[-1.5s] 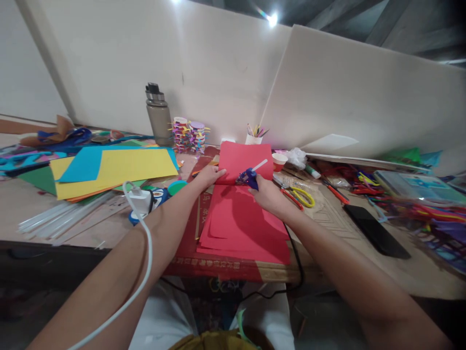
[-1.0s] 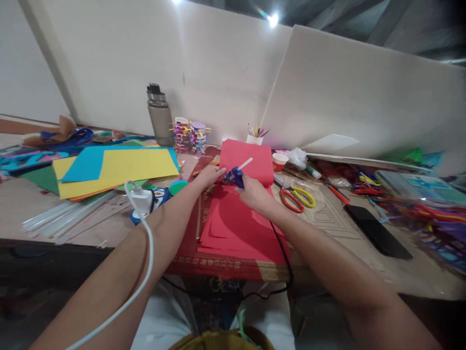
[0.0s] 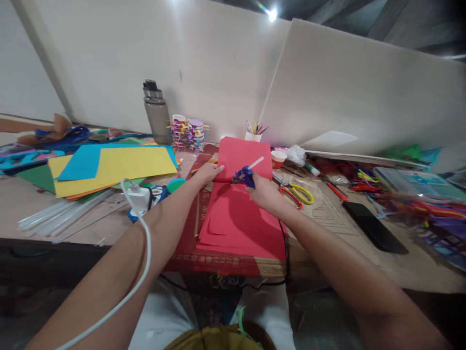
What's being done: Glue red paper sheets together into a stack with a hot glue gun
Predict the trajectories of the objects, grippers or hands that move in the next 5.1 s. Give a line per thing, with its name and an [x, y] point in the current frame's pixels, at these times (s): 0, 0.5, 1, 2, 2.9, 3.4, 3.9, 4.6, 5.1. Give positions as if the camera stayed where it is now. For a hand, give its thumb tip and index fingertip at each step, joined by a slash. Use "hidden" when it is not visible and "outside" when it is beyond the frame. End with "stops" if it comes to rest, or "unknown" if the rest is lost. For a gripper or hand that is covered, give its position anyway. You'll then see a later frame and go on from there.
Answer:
blue hot glue gun: [244, 176] [232, 176] [273, 180] [273, 178] [276, 178] [246, 177] [261, 178] [280, 177] [279, 179]
right hand: [248, 189]/[248, 183] [235, 188]/[234, 180] [275, 190]/[274, 183] [274, 188]/[275, 184] [278, 188]/[278, 184] [251, 190]/[251, 183] [265, 190]/[265, 184] [284, 189]/[282, 183] [282, 189]/[282, 184]

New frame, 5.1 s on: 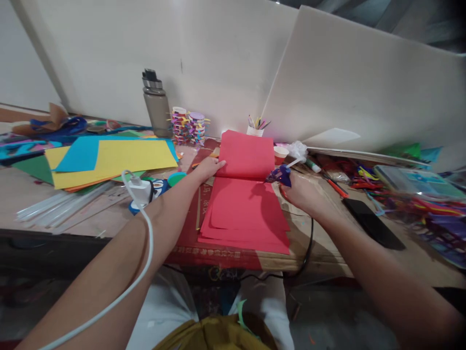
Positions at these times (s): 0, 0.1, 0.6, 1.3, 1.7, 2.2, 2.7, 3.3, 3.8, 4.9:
blue hot glue gun: [280, 175] [284, 175] [245, 170] [234, 169] [234, 170] [256, 172] [257, 171] [238, 172] [246, 172] [266, 174]
right hand: [284, 185]/[284, 180] [287, 185]/[287, 180] [249, 182]/[250, 175] [239, 183]/[238, 173] [238, 182]/[237, 173] [261, 184]/[261, 177] [262, 184]/[262, 177] [244, 185]/[243, 178] [252, 185]/[251, 178] [271, 185]/[269, 178]

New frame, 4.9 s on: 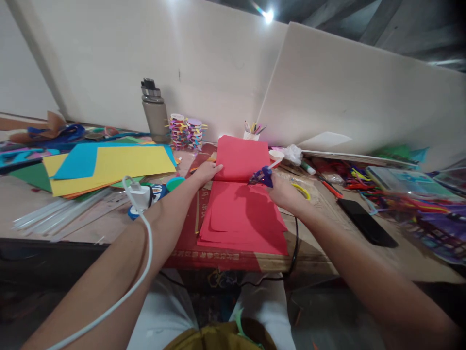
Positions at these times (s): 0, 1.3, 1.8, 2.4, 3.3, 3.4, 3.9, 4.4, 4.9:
blue hot glue gun: [263, 177] [279, 174] [279, 175] [281, 176] [268, 179] [260, 176] [252, 176] [233, 174] [239, 174]
right hand: [268, 188]/[266, 181] [284, 186]/[283, 180] [284, 185]/[283, 181] [284, 185]/[283, 182] [274, 188]/[272, 182] [266, 188]/[264, 182] [258, 188]/[256, 182] [240, 187]/[238, 180] [247, 187]/[244, 179]

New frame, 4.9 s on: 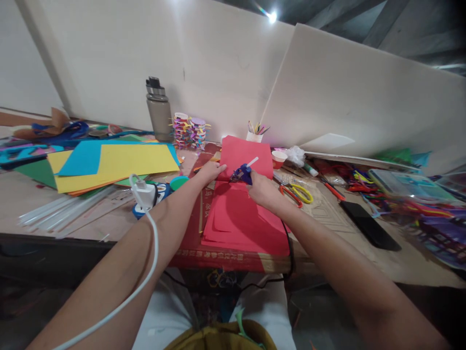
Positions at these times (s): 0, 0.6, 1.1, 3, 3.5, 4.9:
blue hot glue gun: [243, 174] [241, 175] [245, 176] [319, 192] stops
bunch of red paper sheets: [246, 164] [247, 165] [247, 165] [252, 190] [244, 201] [244, 201]
right hand: [251, 187]/[247, 179] [249, 189]/[245, 181] [248, 189]/[248, 180] [275, 174]/[271, 173] [243, 195]/[246, 180] [235, 193]/[239, 179]

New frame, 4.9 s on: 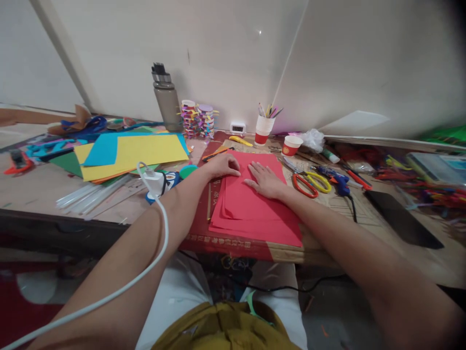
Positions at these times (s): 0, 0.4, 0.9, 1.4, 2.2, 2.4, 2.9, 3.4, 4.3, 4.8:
bunch of red paper sheets: [251, 192] [251, 192] [251, 192] [251, 192] [249, 176] [250, 173] [259, 163] [258, 152] [255, 143] [268, 147]
left hand: [240, 175]/[239, 172] [240, 180]/[239, 171] [234, 152]/[231, 158] [229, 155]/[228, 162] [235, 145]/[234, 145] [234, 139]/[231, 138] [239, 135]/[242, 149] [238, 145]/[235, 145] [234, 141]/[233, 142] [240, 146]/[242, 146]
right hand: [244, 181]/[248, 166] [245, 176]/[247, 163] [244, 172]/[249, 160] [249, 173]/[255, 162] [271, 155]/[277, 153] [272, 155]/[279, 151] [281, 149]/[283, 145] [270, 157]/[271, 155] [268, 163]/[269, 156] [288, 134]/[286, 137]

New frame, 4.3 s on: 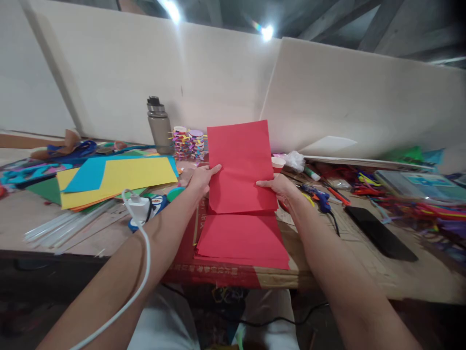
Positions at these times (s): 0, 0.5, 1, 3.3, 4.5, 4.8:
bunch of red paper sheets: [241, 168] [250, 173] [248, 171] [246, 168] [247, 183] [246, 183]
left hand: [224, 165]/[222, 165] [228, 169]/[231, 169] [226, 168]/[226, 168] unknown
right hand: [256, 185]/[257, 177] [272, 158]/[270, 160] [272, 158]/[270, 160] [259, 179]/[260, 175] [267, 167]/[266, 170] [267, 170]/[266, 170]

